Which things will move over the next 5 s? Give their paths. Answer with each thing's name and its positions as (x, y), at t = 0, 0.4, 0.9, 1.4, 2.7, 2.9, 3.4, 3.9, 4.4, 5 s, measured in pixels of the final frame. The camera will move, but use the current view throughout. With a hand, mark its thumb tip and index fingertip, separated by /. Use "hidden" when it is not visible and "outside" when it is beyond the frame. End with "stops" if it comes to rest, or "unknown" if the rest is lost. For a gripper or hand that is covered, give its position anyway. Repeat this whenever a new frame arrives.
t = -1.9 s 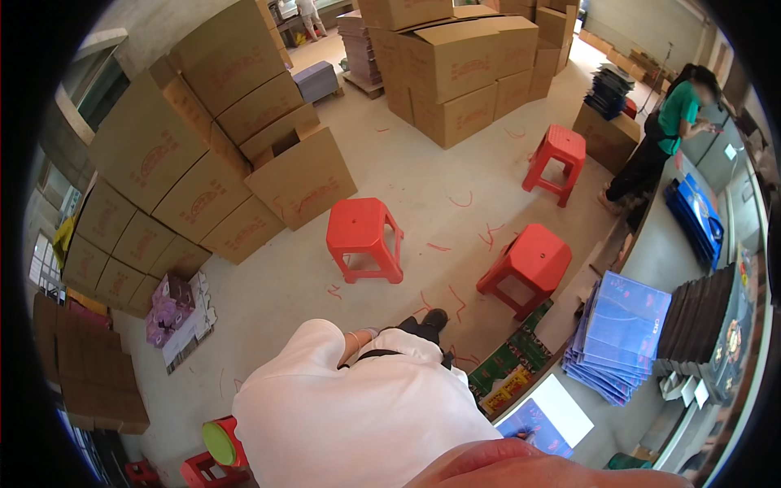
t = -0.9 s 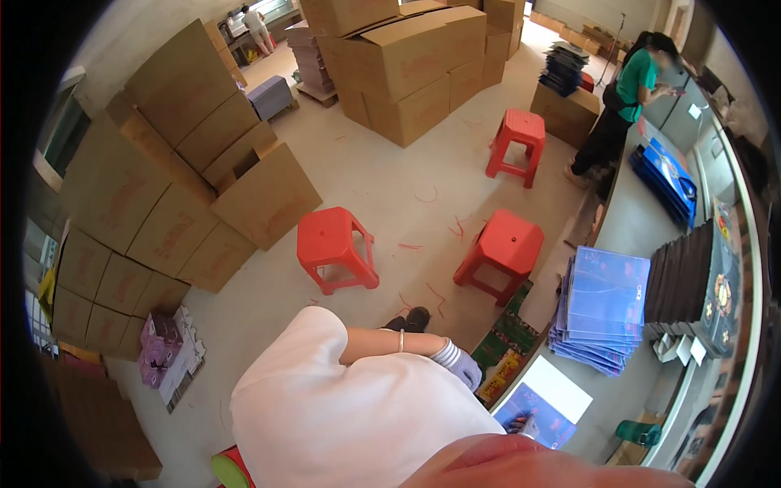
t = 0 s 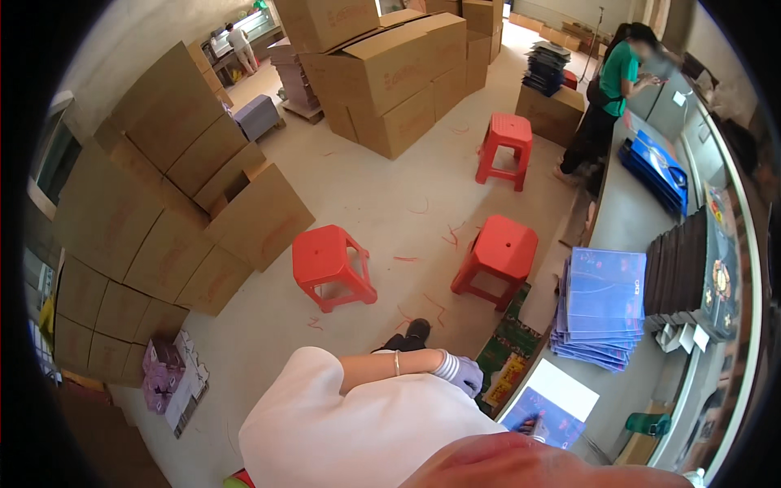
blue denim-print paper sheet: (542, 422) (540, 423) (534, 431) (530, 436) (607, 321) stops
blue denim-print paper sheet: (561, 390) (561, 390) (561, 390) (561, 390) (513, 440) (517, 434) (521, 445) (523, 440) (514, 443) (511, 437)
left hand: (471, 399)/(472, 397) (466, 402)/(466, 401) (484, 389)/(490, 393) (529, 402)/(540, 391) (509, 394)/(527, 403) (509, 389)/(525, 400) (561, 376)/(561, 375) (535, 412)/(552, 416) (518, 426)/(537, 437) (516, 421)/(527, 434)
right hand: (541, 418)/(527, 427) (537, 421)/(523, 430) (526, 429)/(518, 428) (481, 458)/(481, 459) (457, 477)/outside (468, 476)/outside outside (499, 464)/(504, 471) (509, 471)/(512, 480) (507, 458)/(520, 470)

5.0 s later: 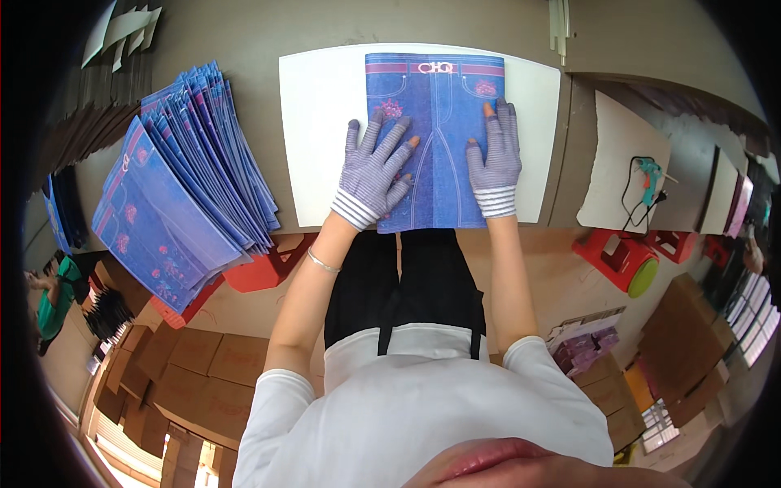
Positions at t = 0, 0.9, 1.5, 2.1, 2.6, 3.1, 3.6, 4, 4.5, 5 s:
blue denim-print paper sheet: (434, 139) (435, 139) (436, 138) (436, 142) (434, 138) (444, 130) (418, 109) (410, 114) (403, 113) (411, 103)
left hand: (407, 176)/(416, 139) (412, 176)/(419, 136) (412, 176)/(418, 136) (416, 171)/(421, 127) (414, 220)/(420, 179) (378, 204)/(377, 184) (324, 204)/(303, 177) (390, 218)/(371, 162) (387, 210)/(379, 158) (359, 192)/(356, 181)
right hand: (476, 140)/(489, 105) (473, 139)/(487, 106) (471, 140)/(485, 104) (456, 125)/(473, 89) (458, 170)/(453, 133) (499, 196)/(502, 173) (469, 177)/(478, 156) (442, 185)/(442, 156) stops

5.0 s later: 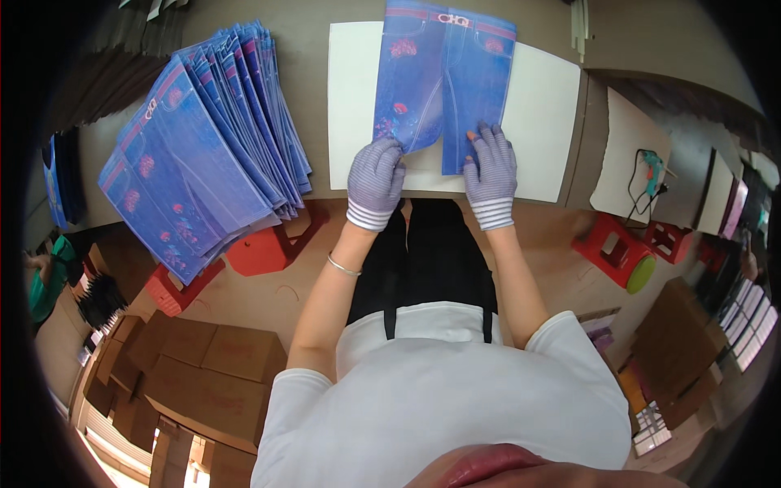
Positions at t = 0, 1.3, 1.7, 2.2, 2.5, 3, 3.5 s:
left hand: (396, 159)/(395, 148) (410, 174)/(411, 145) (409, 164)/(406, 136) (405, 164)/(406, 151) (397, 175)/(402, 163) (379, 104)/(395, 117) (392, 42)/(407, 55)
right hand: (471, 158)/(473, 134) (437, 127)/(453, 124) (439, 123)/(451, 120) (438, 126)/(450, 125) (440, 128)/(451, 128) (440, 131)/(451, 131) (441, 136)/(452, 136)

